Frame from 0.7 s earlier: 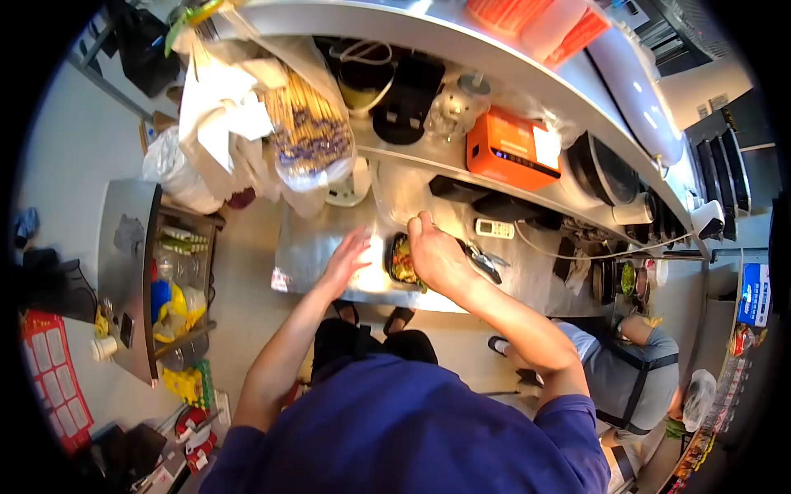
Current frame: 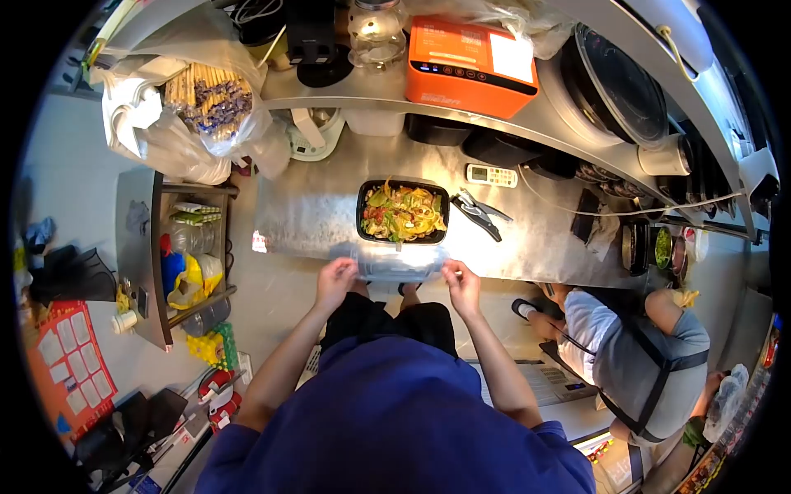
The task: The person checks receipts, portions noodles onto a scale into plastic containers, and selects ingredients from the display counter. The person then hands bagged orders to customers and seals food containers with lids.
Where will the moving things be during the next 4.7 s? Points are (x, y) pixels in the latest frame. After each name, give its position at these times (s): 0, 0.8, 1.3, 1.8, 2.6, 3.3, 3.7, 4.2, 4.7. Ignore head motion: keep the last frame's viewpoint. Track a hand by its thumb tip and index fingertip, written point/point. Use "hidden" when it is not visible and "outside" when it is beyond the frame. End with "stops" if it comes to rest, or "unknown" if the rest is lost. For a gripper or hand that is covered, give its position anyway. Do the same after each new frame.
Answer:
clear plastic lid: (400, 263) (403, 212) (399, 206) (399, 215) (406, 219) (412, 229) (406, 221) (400, 222) (392, 211)
left hand: (353, 267)/(355, 264) (358, 210)/(356, 206) (350, 212)/(347, 210) (353, 223)/(353, 224) (373, 250)/(370, 250) (380, 261)/(375, 259) (373, 247)/(368, 244) (356, 236)/(353, 224) (359, 238)/(357, 188)
right hand: (442, 270)/(442, 268) (453, 211)/(455, 208) (451, 200)/(451, 199) (443, 198)/(445, 195) (450, 198)/(450, 196) (457, 212)/(459, 209) (451, 199)/(451, 192) (443, 206)/(443, 190) (425, 235)/(428, 185)

